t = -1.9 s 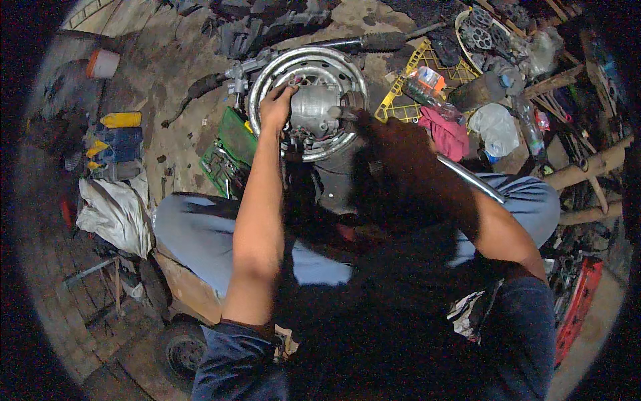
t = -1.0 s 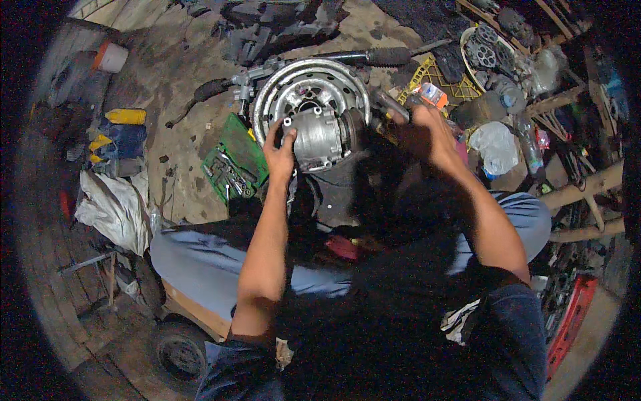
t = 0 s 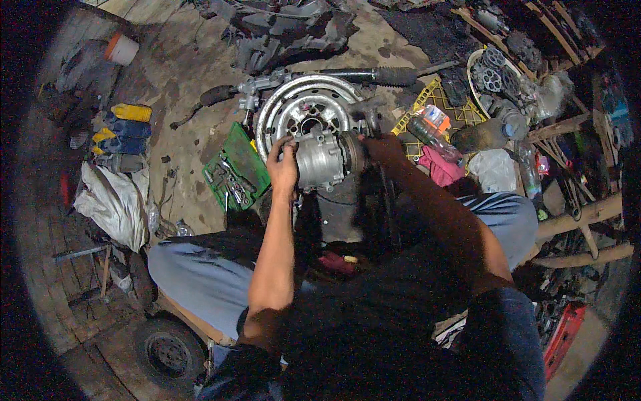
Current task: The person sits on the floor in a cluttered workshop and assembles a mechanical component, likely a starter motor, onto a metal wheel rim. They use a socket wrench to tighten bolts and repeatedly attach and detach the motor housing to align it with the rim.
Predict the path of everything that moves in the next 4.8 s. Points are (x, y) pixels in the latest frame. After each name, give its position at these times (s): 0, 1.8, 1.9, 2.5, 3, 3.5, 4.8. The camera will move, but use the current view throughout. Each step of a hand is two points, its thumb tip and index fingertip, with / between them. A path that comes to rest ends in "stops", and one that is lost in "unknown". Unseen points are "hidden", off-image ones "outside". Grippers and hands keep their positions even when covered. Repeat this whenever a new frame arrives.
silver compressor with pulley: (329, 160) (318, 171) (318, 171) (317, 170) (318, 170) (319, 170) (312, 173)
long ratchet wrench with socket: (385, 175) (401, 196) (403, 190) (410, 190) (401, 191) (409, 194) (423, 171)
left hand: (290, 146)/(291, 140) (277, 180)/(274, 171) (277, 180)/(275, 171) (277, 181)/(275, 172) (278, 180)/(275, 171) (279, 181)/(276, 170) (287, 175)/(279, 167)
right hand: (359, 138)/(371, 150) (361, 201)/(363, 188) (362, 196)/(363, 184) (363, 195)/(365, 180) (359, 192)/(361, 177) (360, 193)/(363, 176) (410, 140)/(416, 143)

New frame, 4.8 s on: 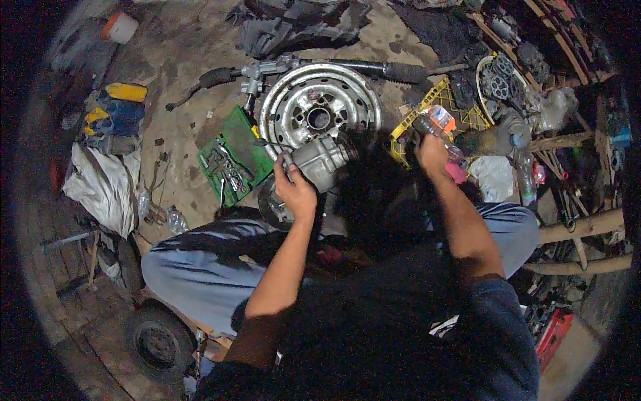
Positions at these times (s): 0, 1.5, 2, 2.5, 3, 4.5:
silver compressor with pulley: (320, 162) (210, 180) (209, 200) (260, 152) (259, 154) (240, 236)
left hand: (295, 163)/(285, 154) (167, 195)/(173, 167) (189, 184)/(192, 153) (226, 191)/(253, 147) (216, 179)/(238, 147) (192, 193)/(215, 162)
right hand: (420, 138)/(425, 142) (265, 189)/(240, 142) (231, 274)/(145, 192) (316, 61)/(272, 70) (330, 82)/(285, 78) (224, 291)/(198, 211)

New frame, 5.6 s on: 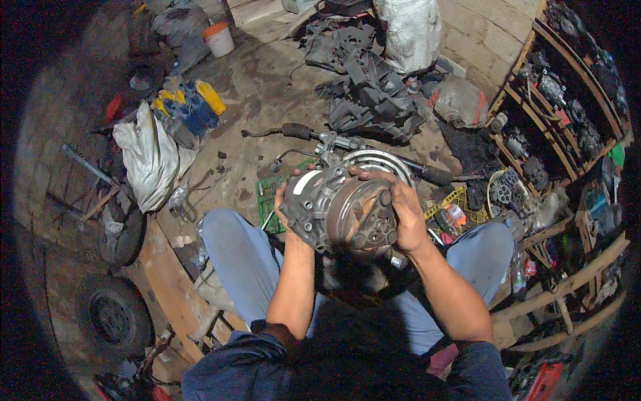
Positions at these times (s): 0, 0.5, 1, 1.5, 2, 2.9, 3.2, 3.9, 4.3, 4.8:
silver compressor with pulley: (339, 211) (341, 213) (351, 214) (364, 208) (360, 211) (358, 212) (362, 209) (387, 214) (385, 217) (390, 202)
left hand: (282, 184)/(297, 171) (284, 185)/(295, 174) (293, 184)/(306, 174) (317, 185)/(331, 179) (320, 178)/(334, 177) (319, 183)/(334, 182) (327, 178)/(344, 180) (356, 191)/(362, 195) (357, 201)/(359, 205) (384, 193)/(382, 193)
right hand: (396, 183)/(362, 174) (388, 183)/(358, 181) (388, 182)/(369, 183) (405, 176)/(406, 175) (412, 203)/(408, 191) (418, 193)/(405, 186) (419, 196)/(405, 189) (423, 192)/(418, 197) (414, 194)/(419, 197) (414, 183)/(406, 186)

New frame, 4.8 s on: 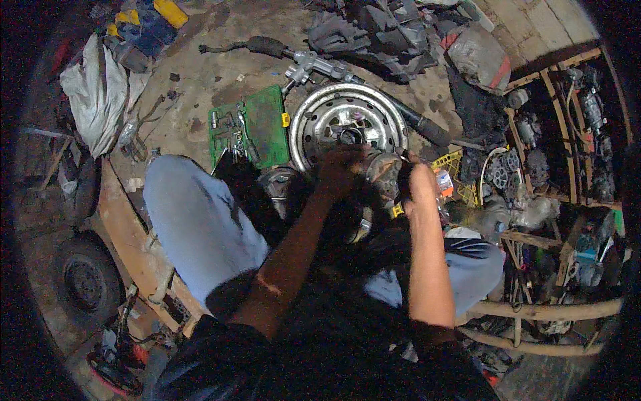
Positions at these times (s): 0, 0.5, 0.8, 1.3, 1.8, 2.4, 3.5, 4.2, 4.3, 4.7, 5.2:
silver compressor with pulley: (373, 178) (347, 163) (350, 162) (340, 166) stops
chrome socket: hidden hidden hidden hidden hidden hidden (232, 133) (227, 131) (228, 134) (223, 134) (218, 133)
small metal nut: hidden hidden hidden hidden hidden hidden (226, 136) (218, 132) (218, 133) (212, 135) (211, 133)
left hand: (365, 155)/(363, 152) (328, 136)/(329, 147) (326, 136)/(332, 152) (319, 139)/(327, 142) (264, 158)/(268, 157) (245, 178)/(244, 173) (220, 136)/(228, 136) (215, 136)/(213, 128) (214, 136)/(213, 128) (208, 136)/(207, 130) (208, 137)/(206, 130)
right hand: (409, 151)/(396, 150) (375, 153)/(371, 138) (376, 155)/(374, 141) (386, 149)/(388, 138) (276, 191)/(268, 178) (260, 152)/(261, 144) (231, 135)/(235, 125) (225, 142)/(232, 118) (225, 143)/(234, 115) (222, 143)/(234, 103) (219, 145)/(225, 109)

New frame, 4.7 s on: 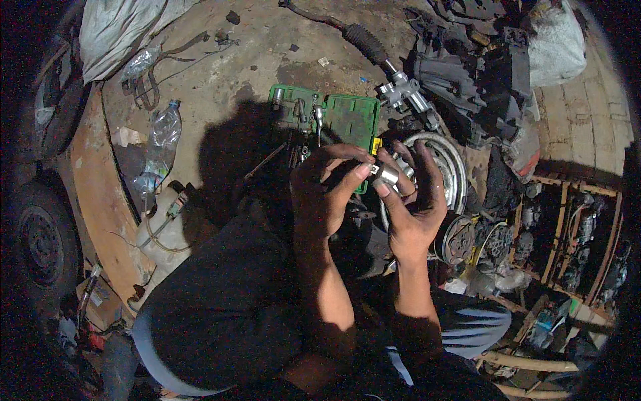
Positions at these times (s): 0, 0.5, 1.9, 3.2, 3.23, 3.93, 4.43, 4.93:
chrome socket: (387, 175) (383, 171) (333, 137) (312, 138) (311, 139) hidden hidden hidden
left hand: (365, 167)/(361, 155) (361, 166)/(357, 152) (289, 184)/(290, 181) (299, 179)/(304, 174) (299, 179)/(303, 174) (292, 183)/(295, 179) (291, 178)/(293, 174) (292, 177)/(296, 171)
right hand: (380, 187)/(416, 144) (377, 189)/(407, 147) (337, 138)/(341, 135) (324, 135)/(319, 131) (324, 136)/(319, 131) (313, 156)/(317, 146) (315, 151)/(320, 144) (315, 150)/(317, 139)

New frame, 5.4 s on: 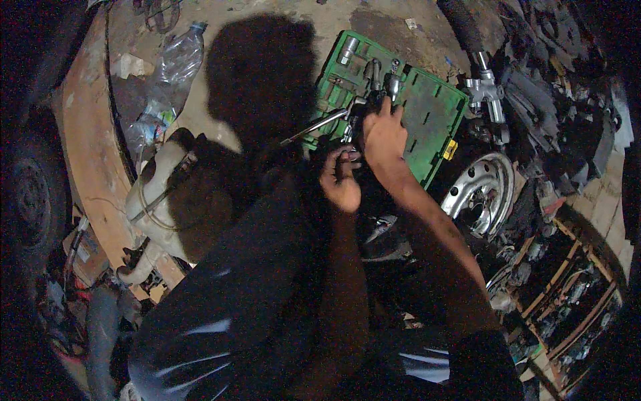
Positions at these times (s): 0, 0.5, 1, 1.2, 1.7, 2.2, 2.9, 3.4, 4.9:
chrome socket: hidden hidden (394, 138) (440, 165) (547, 337) (534, 353) (538, 347) (536, 347) hidden
small metal nut: hidden hidden (368, 136) (427, 162) (547, 320) (534, 362) (542, 353) hidden hidden
left hand: (344, 153)/(348, 147) (345, 151)/(350, 145) (365, 141)/(366, 131) (425, 169)/(423, 156) (541, 327)/(548, 314) (528, 365)/(541, 358) (536, 358)/(552, 346) (553, 342)/(549, 319) (570, 279)/(556, 256)
right hand: (370, 120)/(373, 117) (367, 119)/(372, 113) (403, 138)/(402, 128) (450, 172)/(449, 155) (534, 345)/(556, 332) (527, 356)/(546, 348) (528, 346)/(556, 344) (541, 350)/(554, 333) (487, 292)/(497, 279)

